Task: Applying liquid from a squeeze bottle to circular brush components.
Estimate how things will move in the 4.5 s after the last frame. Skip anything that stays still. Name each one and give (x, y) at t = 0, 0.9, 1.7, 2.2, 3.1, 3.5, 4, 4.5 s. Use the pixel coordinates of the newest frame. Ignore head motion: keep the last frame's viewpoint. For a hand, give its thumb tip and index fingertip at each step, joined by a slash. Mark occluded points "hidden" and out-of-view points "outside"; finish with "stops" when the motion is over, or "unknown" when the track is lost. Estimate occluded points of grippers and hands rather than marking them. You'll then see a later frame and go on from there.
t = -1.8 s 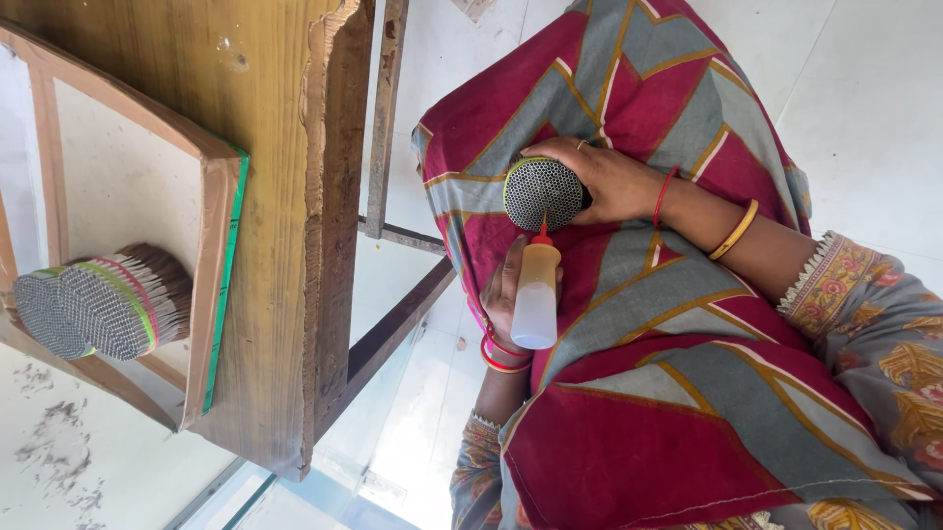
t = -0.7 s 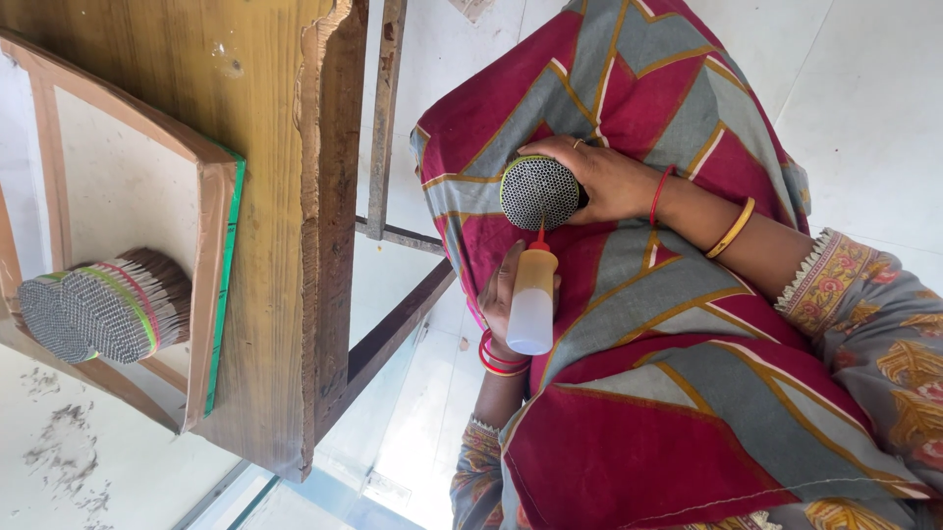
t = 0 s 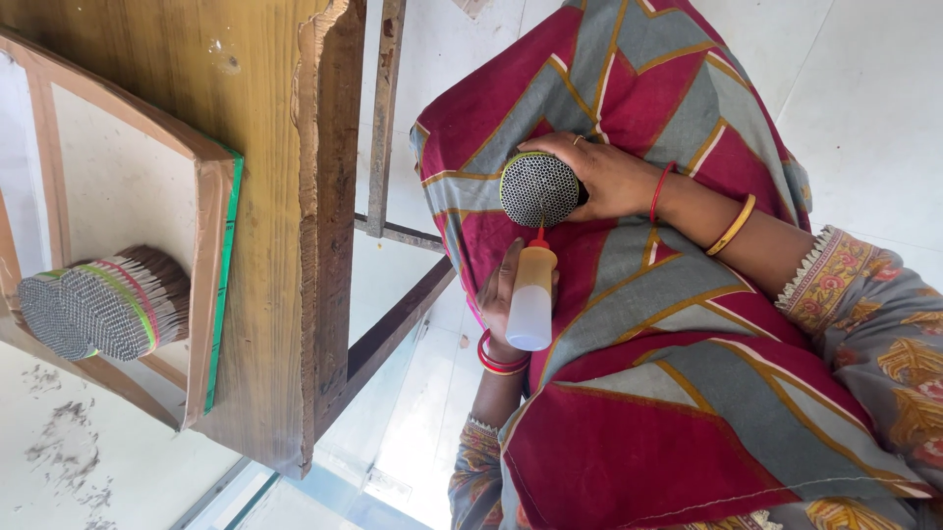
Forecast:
translucent squeeze bottle of amber liquid with red nozzle: (532, 294) (528, 302) (526, 304) (524, 307) (531, 299) (528, 301) (527, 304) (505, 293)
left hand: (557, 270)/(518, 240) (554, 275)/(514, 246) (553, 277)/(512, 250) (551, 279)/(511, 254) (556, 274)/(517, 244) (555, 275)/(513, 247) (553, 279)/(514, 251) (537, 268)/(506, 239)

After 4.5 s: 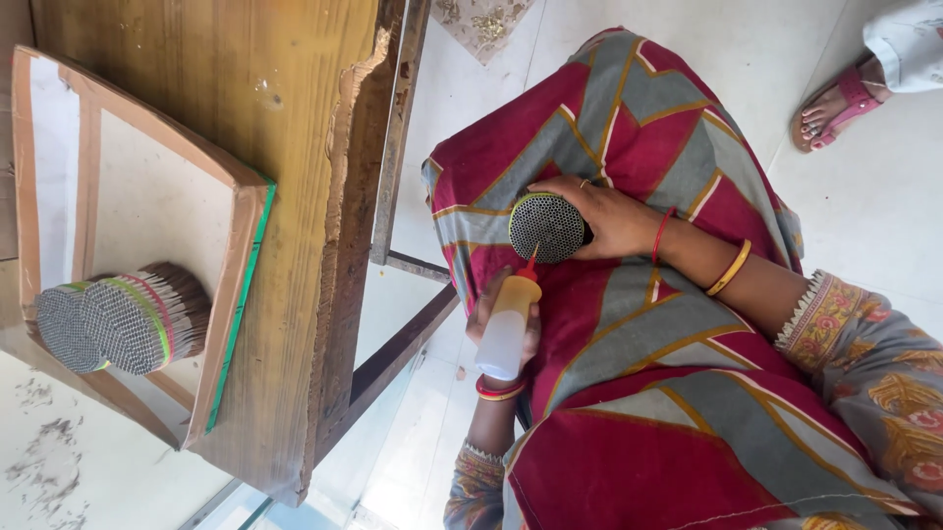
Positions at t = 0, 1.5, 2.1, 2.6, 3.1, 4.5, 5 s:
translucent squeeze bottle of amber liquid with red nozzle: (508, 324) (525, 290) (526, 285) (530, 285) stops
left hand: (539, 300)/(510, 271) (552, 263)/(513, 237) (550, 257)/(510, 232) (553, 258)/(514, 233) (551, 259)/(511, 234) (557, 262)/(518, 236) (559, 266)/(519, 240)

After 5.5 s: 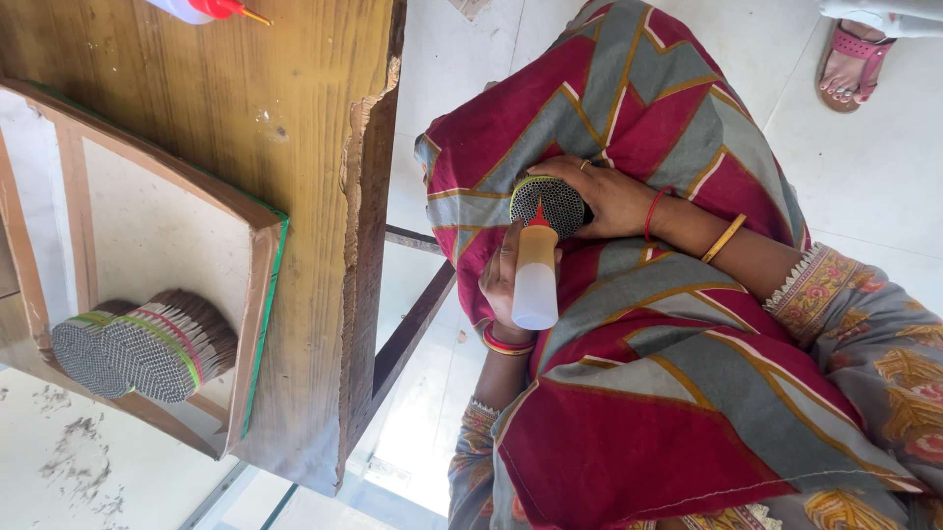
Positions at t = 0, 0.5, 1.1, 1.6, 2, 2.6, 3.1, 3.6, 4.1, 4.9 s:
translucent squeeze bottle of amber liquid with red nozzle: (536, 274) (532, 284) (536, 282) (537, 284) (535, 287) stops
left hand: (561, 249)/(517, 220) (558, 259)/(520, 234) (561, 256)/(525, 233) (561, 257)/(524, 234) (562, 261)/(521, 235) (562, 263)/(520, 235) (561, 266)/(521, 238) stops

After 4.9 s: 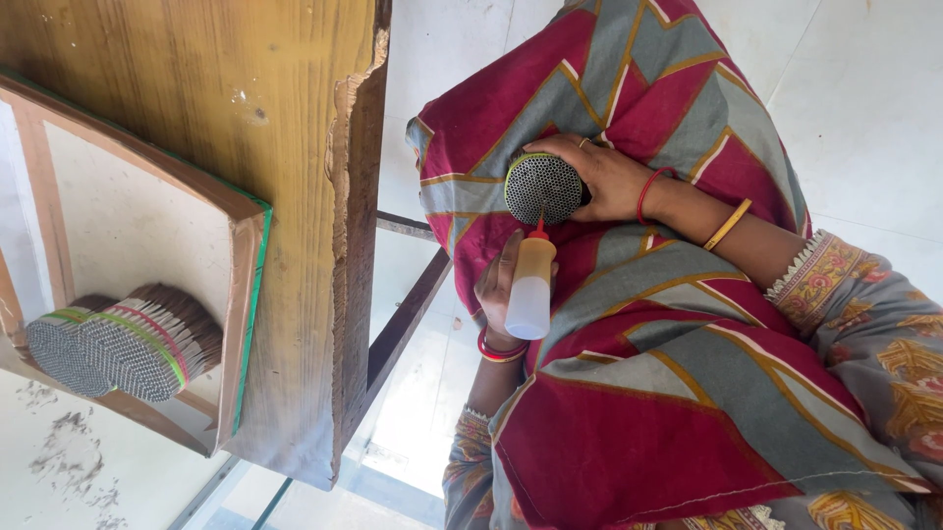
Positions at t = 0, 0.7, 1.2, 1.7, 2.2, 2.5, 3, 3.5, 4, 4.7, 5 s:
translucent squeeze bottle of amber liquid with red nozzle: (530, 284) (528, 291) (529, 292) (516, 261) (521, 254) (520, 256) (523, 255) (521, 263) stops
left hand: (558, 261)/(517, 230) (557, 266)/(517, 236) (556, 268)/(519, 236) (543, 230)/(509, 209) (545, 223)/(502, 202) (545, 226)/(505, 202) (549, 226)/(510, 203) (548, 232)/(508, 208) stops

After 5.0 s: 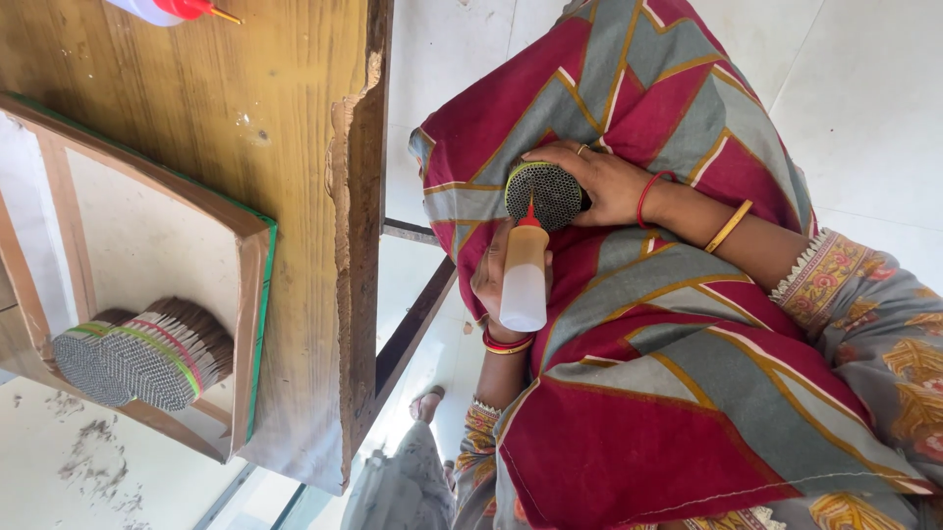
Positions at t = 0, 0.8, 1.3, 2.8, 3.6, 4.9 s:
left hand: (552, 246)/(510, 221) (552, 247)/(508, 222) (553, 250)/(511, 225) (555, 256)/(514, 233) stops

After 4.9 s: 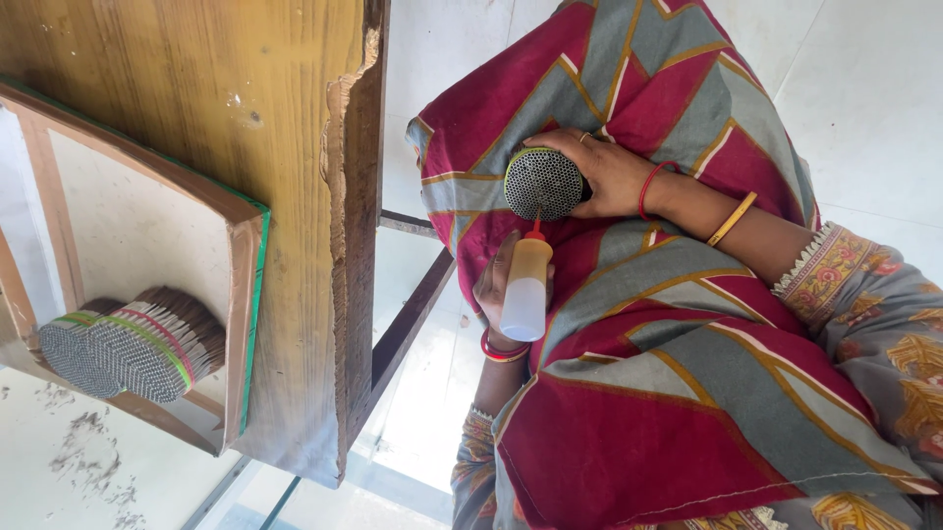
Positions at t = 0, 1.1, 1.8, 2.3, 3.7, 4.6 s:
translucent squeeze bottle of amber liquid with red nozzle: (526, 287) (530, 286) (514, 261) (519, 252) (515, 257) (519, 260)
left hand: (554, 258)/(516, 234) (556, 260)/(517, 232) (539, 232)/(501, 206) (542, 222)/(505, 203) (542, 228)/(503, 207) (546, 230)/(504, 206)

